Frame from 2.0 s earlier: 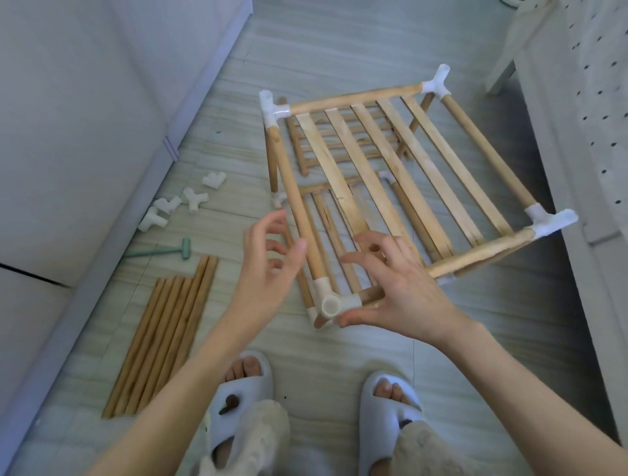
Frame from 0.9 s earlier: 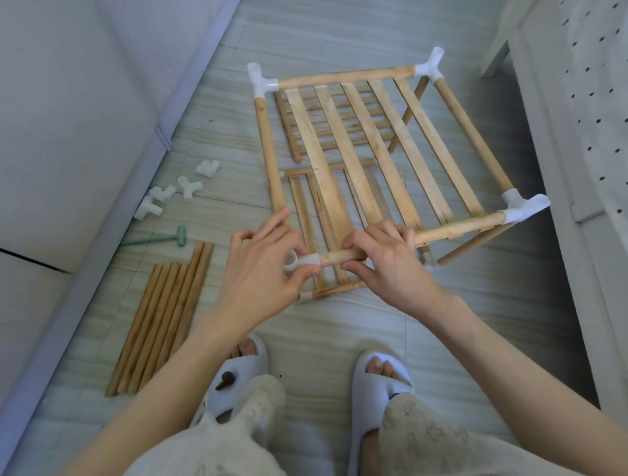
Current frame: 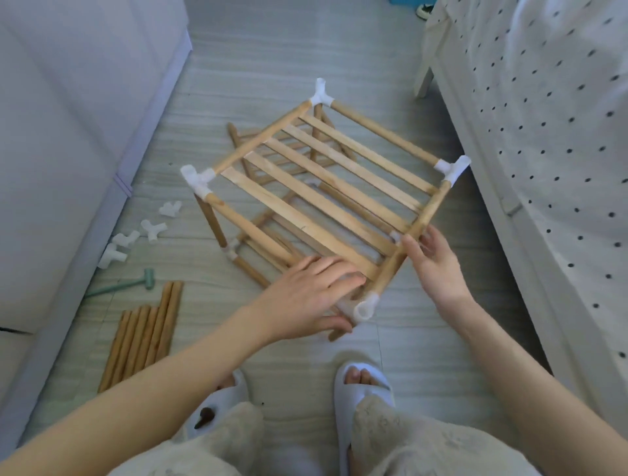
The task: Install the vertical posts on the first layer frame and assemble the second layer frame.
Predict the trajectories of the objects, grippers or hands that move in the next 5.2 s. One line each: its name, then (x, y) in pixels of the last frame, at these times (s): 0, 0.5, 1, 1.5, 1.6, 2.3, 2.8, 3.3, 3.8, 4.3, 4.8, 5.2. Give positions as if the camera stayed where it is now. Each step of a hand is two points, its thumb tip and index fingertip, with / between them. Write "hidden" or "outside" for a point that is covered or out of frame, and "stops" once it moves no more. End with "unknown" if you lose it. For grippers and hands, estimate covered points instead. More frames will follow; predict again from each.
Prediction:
wooden slatted rack frame: (319, 201) (318, 198) (316, 193) (327, 196) (325, 198) (335, 200) (322, 202) (312, 202) (312, 201) (311, 199) (304, 193) (314, 188)
left hand: (354, 326)/(356, 279) (402, 315)/(380, 257) (403, 297)/(378, 257) (268, 238)/(263, 182) (272, 235)/(265, 182) (295, 222)/(280, 218) (253, 183)/(251, 166) (255, 266)/(274, 219) (293, 270)/(284, 215) (293, 274)/(280, 235) (302, 278)/(308, 226) (270, 232)/(272, 198)
right hand: (403, 237)/(413, 225) (423, 205)/(410, 215) (419, 200)/(406, 211) (326, 265)/(354, 228) (333, 268)/(363, 228) (374, 224)/(389, 251) (334, 231)/(324, 233) (351, 281)/(356, 243) (375, 265)/(378, 204) (345, 249)/(361, 225) (389, 232)/(381, 239) (355, 238)/(362, 259)

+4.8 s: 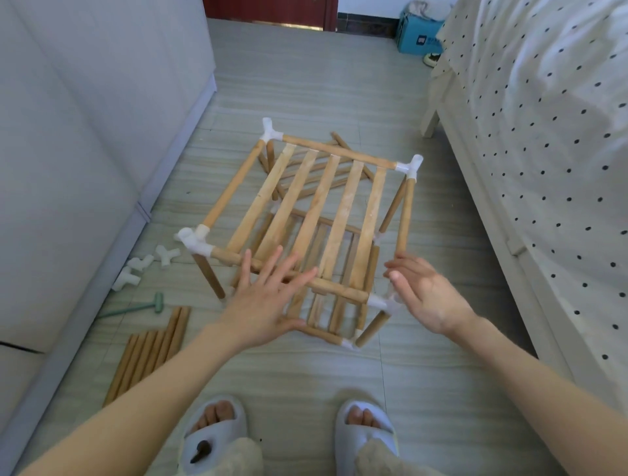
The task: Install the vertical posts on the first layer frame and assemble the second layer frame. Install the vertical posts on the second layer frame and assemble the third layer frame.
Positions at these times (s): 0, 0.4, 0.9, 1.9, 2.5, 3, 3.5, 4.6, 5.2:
wooden slatted rack frame: (312, 226) (321, 221) (342, 226) (341, 220) (345, 224) stops
wooden dowel post: hidden hidden hidden hidden hidden hidden (146, 367) (365, 211) (588, 238)
wooden dowel post: hidden hidden hidden hidden hidden hidden (140, 358) (212, 190) (300, 220)
wooden dowel post: hidden hidden hidden hidden hidden hidden (118, 403) (198, 220) (288, 244)
left hand: (305, 313)/(313, 261) (277, 266)/(280, 233) (320, 309)/(305, 256) (305, 248)/(298, 238) (231, 320)/(242, 308) (129, 394)/(103, 375) (149, 389)/(116, 370) (234, 187)/(228, 184) (321, 203)/(314, 203)
right hand: (390, 272)/(384, 276) (357, 275)/(365, 296) (382, 294)/(393, 241) (362, 280)/(387, 245) (254, 333)/(259, 319) (152, 385)/(146, 362) (161, 382)/(155, 364) (376, 128)/(362, 149) (596, 170)/(589, 220)

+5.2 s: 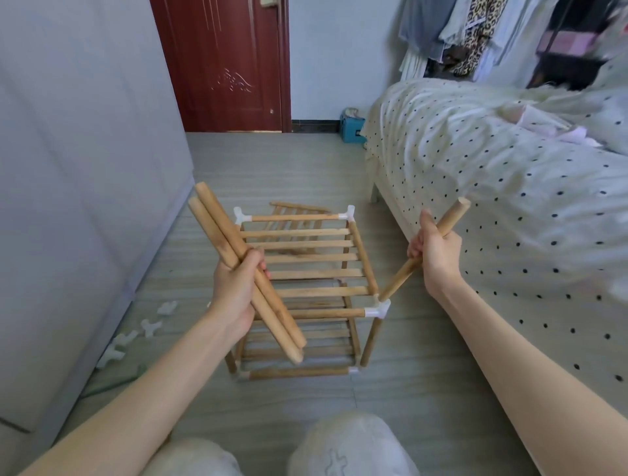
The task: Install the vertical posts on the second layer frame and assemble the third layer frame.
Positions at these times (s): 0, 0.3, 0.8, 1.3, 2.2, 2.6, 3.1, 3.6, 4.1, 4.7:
wooden slatted rack frame: (306, 280) (306, 280) (306, 280) (306, 280) (306, 280) (306, 280) (306, 280) (306, 280) (304, 300) (303, 296)
wooden dowel post: (424, 250) (410, 252) (403, 250) (400, 258) (400, 258) (400, 258) (400, 258) (400, 209) (358, 174) (349, 177)
wooden dowel post: (251, 263) (260, 267) (276, 264) (257, 253) (222, 237) (200, 248) (194, 257) (312, 285) (428, 255) (427, 254)
wooden dowel post: hidden hidden hidden hidden (83, 272) (105, 277) (105, 278) (160, 291) (236, 302) (203, 307)
wooden dowel post: (244, 280) (252, 283) (268, 283) (249, 274) (111, 315) (127, 319) (130, 321) (156, 330) (221, 319) (190, 316)
left hand: (264, 251)/(259, 251) (272, 258)/(268, 254) (289, 248)/(285, 259) (263, 238)/(267, 242) (115, 282)/(116, 288) (131, 286)/(136, 292) (134, 289)/(138, 293) (172, 297)/(174, 299) (232, 315)/(228, 316) (216, 290)/(221, 281)
right hand: (423, 212)/(423, 240) (401, 217)/(407, 242) (387, 223)/(392, 242) (283, 314)/(280, 308) (208, 275)/(214, 276) (201, 289)/(208, 288) (201, 298)/(202, 296) (291, 327)/(297, 338) (391, 298)/(388, 308) (368, 324)/(371, 336)

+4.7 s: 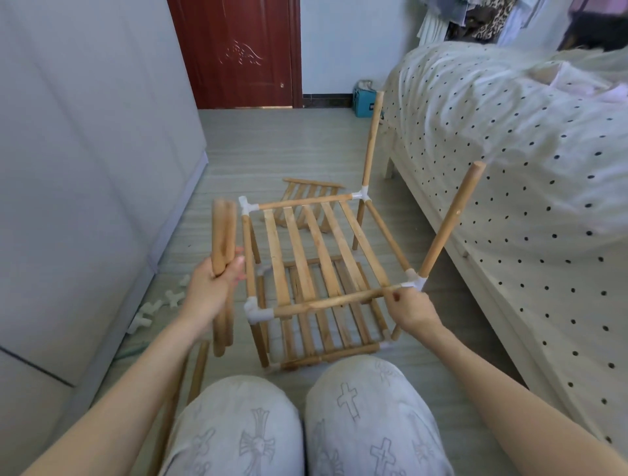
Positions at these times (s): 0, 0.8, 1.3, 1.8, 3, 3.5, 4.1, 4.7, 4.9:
wooden slatted rack frame: (319, 270) (325, 264) (323, 264) (321, 264) (324, 260) (323, 262) (336, 267) (341, 263) (340, 262)
wooden dowel post: (373, 140) (364, 141) (364, 141) (364, 141) (339, 135) (324, 137) (285, 142) (275, 142) (275, 142)
wooden dowel post: (451, 221) (453, 220) (453, 220) (453, 220) (456, 200) (450, 187) (465, 252) (478, 245) (478, 245)
wooden dowel post: (231, 270) (203, 248) (218, 257) (221, 266) (295, 267) (340, 273) (423, 155) (415, 149) (415, 149)
wooden dowel post: (219, 278) (185, 262) (191, 254) (194, 256) (225, 307) (221, 312) (233, 313) (186, 245) (182, 242)
left hand: (242, 254)/(246, 246) (213, 241)/(215, 237) (221, 238)/(222, 235) (224, 245)/(226, 241) (250, 305)/(253, 281) (242, 313)/(248, 307) (251, 302)/(259, 310) (207, 249)/(206, 238) (204, 246)/(204, 239)
right hand: (389, 291)/(390, 304) (331, 321)/(326, 287) (330, 321)/(326, 287) (331, 321)/(326, 286) (354, 303)/(354, 282) (329, 340)/(330, 314) (407, 321)/(414, 292) (350, 321)/(348, 289) (346, 320)/(344, 292)

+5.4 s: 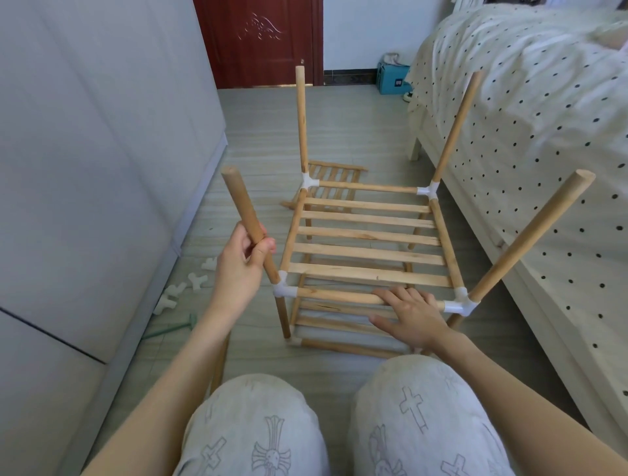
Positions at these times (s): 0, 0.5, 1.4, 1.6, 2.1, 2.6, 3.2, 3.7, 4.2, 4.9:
wooden dowel post: (252, 226) (264, 224) (284, 216) (283, 220) (278, 222) stops
white plastic three-way connector: (164, 304) (164, 304) (164, 304) (164, 304) hidden hidden (166, 299) (182, 304) (163, 203) (268, 123)
left hand: (269, 238)/(267, 232) (280, 241)/(285, 233) (295, 211)/(302, 219) (295, 211)/(299, 215) (259, 287)/(253, 285) (171, 309)/(176, 317) (169, 319)/(167, 297) (180, 305)/(174, 292) (156, 204)/(153, 190) (281, 124)/(265, 116)
right hand: (369, 314)/(370, 287) (377, 317)/(371, 287) (379, 279)/(381, 274) (381, 284)/(376, 266) (361, 310)/(362, 298) (219, 303)/(232, 294) (236, 316)/(234, 300) (231, 323)/(237, 309) (187, 229)/(195, 222) (301, 155)/(293, 145)

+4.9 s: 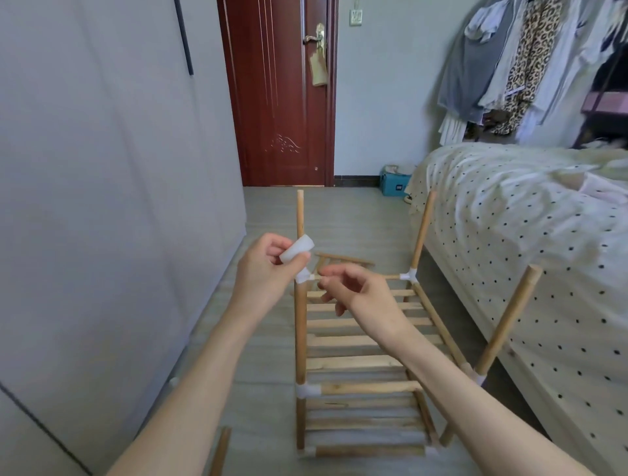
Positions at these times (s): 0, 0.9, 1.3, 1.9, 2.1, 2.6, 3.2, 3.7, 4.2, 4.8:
wooden slatted rack frame: (368, 343) (368, 343) (368, 343) (368, 343) (368, 343) (371, 337) (348, 336) (346, 331) (295, 304) (305, 301)
wooden dowel post: (300, 216) (300, 216) (300, 216) (300, 216) (300, 216) (297, 226) (329, 226) (319, 224) (275, 212) (358, 234)
wooden dowel post: (507, 320) (507, 320) (507, 320) (507, 320) (507, 320) (500, 318) (423, 338) (455, 330) (364, 285) (290, 273)
wooden dowel post: (423, 231) (423, 231) (423, 231) (423, 231) (423, 231) (423, 230) (463, 249) (441, 237) (379, 206) hidden
wooden dowel post: (301, 329) (301, 329) (301, 329) (301, 329) (301, 329) (288, 328) (242, 281) (249, 292) (204, 270) hidden
white plastic three-way connector: (296, 249) (312, 255) (304, 266) (302, 274) (305, 274) (290, 261) (238, 226) (241, 234) (189, 220) hidden
left hand: (308, 253)/(295, 246) (302, 241)/(306, 225) (295, 246)/(296, 232) (300, 256)/(306, 262) (288, 263)/(303, 263) (292, 310)/(295, 305) (317, 370)/(324, 348) (365, 400)/(371, 371) (301, 362)/(310, 332) (387, 355)/(392, 338)
right hand: (322, 279)/(316, 271) (334, 252)/(323, 258) (325, 261)/(320, 264) (316, 265)/(314, 274) (340, 268)/(320, 287) (357, 402)/(353, 372) (356, 416)/(370, 427) (413, 389)/(421, 390) (344, 338)/(346, 351) (402, 349)/(405, 343)

